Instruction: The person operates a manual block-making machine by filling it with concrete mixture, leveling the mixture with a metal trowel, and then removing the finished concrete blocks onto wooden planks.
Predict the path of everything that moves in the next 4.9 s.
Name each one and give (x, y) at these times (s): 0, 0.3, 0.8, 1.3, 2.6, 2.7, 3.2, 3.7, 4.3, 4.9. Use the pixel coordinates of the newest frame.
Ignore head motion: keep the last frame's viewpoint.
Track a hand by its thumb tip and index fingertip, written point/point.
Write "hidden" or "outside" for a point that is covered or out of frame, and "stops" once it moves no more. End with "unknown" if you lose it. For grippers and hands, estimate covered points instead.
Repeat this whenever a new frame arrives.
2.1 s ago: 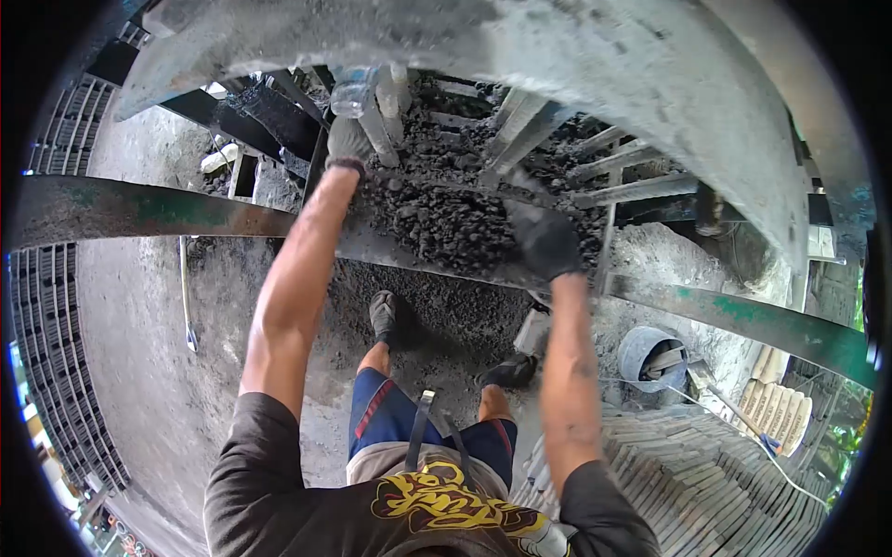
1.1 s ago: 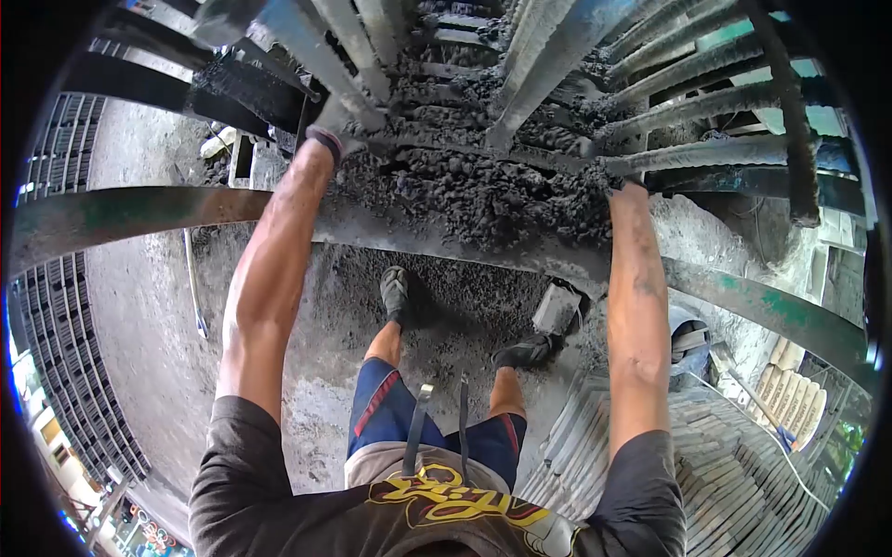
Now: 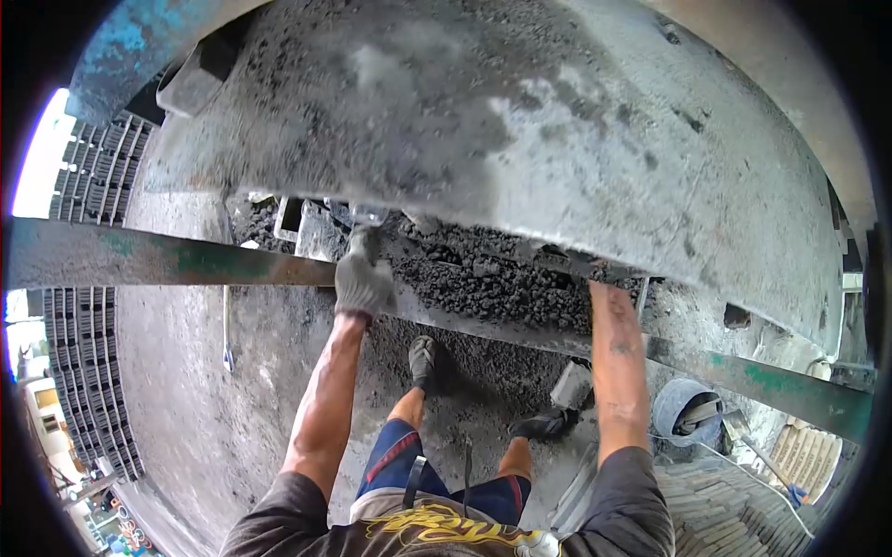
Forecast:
flat metal trowel blade: (368, 240) (471, 274) (402, 310) (374, 273) hidden hidden (505, 270) (356, 251) (419, 221) (466, 249)
pointed metal trowel blade: hidden hidden (628, 269) (474, 260) hidden hidden (586, 286) (453, 265) (554, 261) (614, 285)
left hand: (378, 261)/(372, 236) (475, 257)/(485, 237) (405, 348)/(393, 308) (385, 300)/(372, 272) (400, 239)/(399, 225) (396, 235)/(394, 222) (493, 274)/(494, 263) (371, 283)/(359, 252) (413, 244)/(413, 227) (464, 295)/(474, 257)
right hand: (584, 203)/(589, 183) (610, 209)/(612, 190) (627, 259)/(629, 241) (494, 273)/(493, 259) (630, 262)/(637, 249) (629, 260)/(636, 246) (570, 291)/(574, 278) (468, 289)/(475, 256) (563, 272)/(569, 261) (613, 298)/(615, 284)

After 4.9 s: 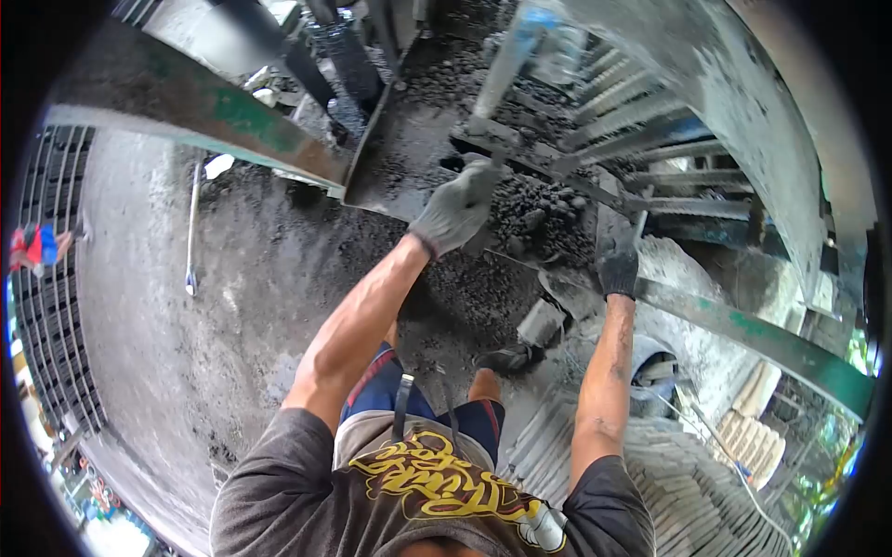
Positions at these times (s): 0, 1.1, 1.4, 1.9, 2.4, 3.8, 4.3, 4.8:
flat metal trowel blade: (491, 162) (385, 193) (418, 84) (419, 184) (525, 159) (531, 446) (497, 452) (468, 456)
pointed metal trowel blade: (610, 226) (536, 205) (520, 206) (495, 207) hidden (558, 453) (523, 454) (493, 454)
steel press head with top plate: (711, 77) (711, 77) (711, 77) (711, 77) (711, 77) (711, 77) (649, 118) (584, 165)
left hand: (481, 206)/(497, 171) (391, 241)/(381, 209) (414, 115)/(414, 92) (429, 216)/(423, 185) (521, 168)/(528, 157) (548, 478)/(572, 459) unknown
right hand: (608, 237)/(611, 225) (526, 224)/(543, 192) (567, 199)/(561, 181) (475, 224)/(495, 202) (621, 218)/(624, 211) unknown

